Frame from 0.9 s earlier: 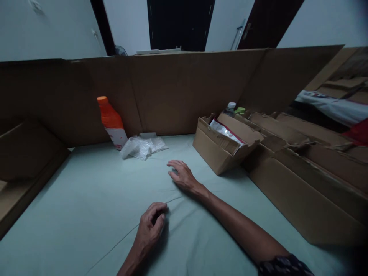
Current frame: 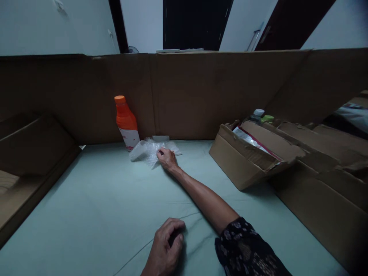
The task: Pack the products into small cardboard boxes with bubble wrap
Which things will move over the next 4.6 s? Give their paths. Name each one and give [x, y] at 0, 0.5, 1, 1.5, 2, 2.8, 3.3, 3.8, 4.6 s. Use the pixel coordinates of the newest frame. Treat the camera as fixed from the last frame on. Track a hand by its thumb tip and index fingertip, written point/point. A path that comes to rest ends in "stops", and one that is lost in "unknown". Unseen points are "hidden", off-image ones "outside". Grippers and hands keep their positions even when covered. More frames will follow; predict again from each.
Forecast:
strip of bubble wrap: [154, 153] [174, 184] [170, 187] [171, 187] [171, 187] [168, 187] [151, 160] [95, 154] [107, 274]
small cardboard box with red snack packets: [35, 146] [35, 146] [29, 143] [21, 146] [31, 146] outside [87, 249] [114, 225] [158, 185]
left hand: [181, 234]/[187, 229] [160, 236]/[167, 228] [22, 144]/[6, 126] [4, 153]/outside [12, 150]/[17, 148] outside outside unknown
right hand: [158, 153]/[156, 154] [190, 186]/[189, 181] [185, 196]/[186, 185] [185, 197]/[185, 187] [186, 197]/[185, 188] [185, 196]/[183, 184] [150, 144]/[148, 138] [95, 156]/[95, 146] outside

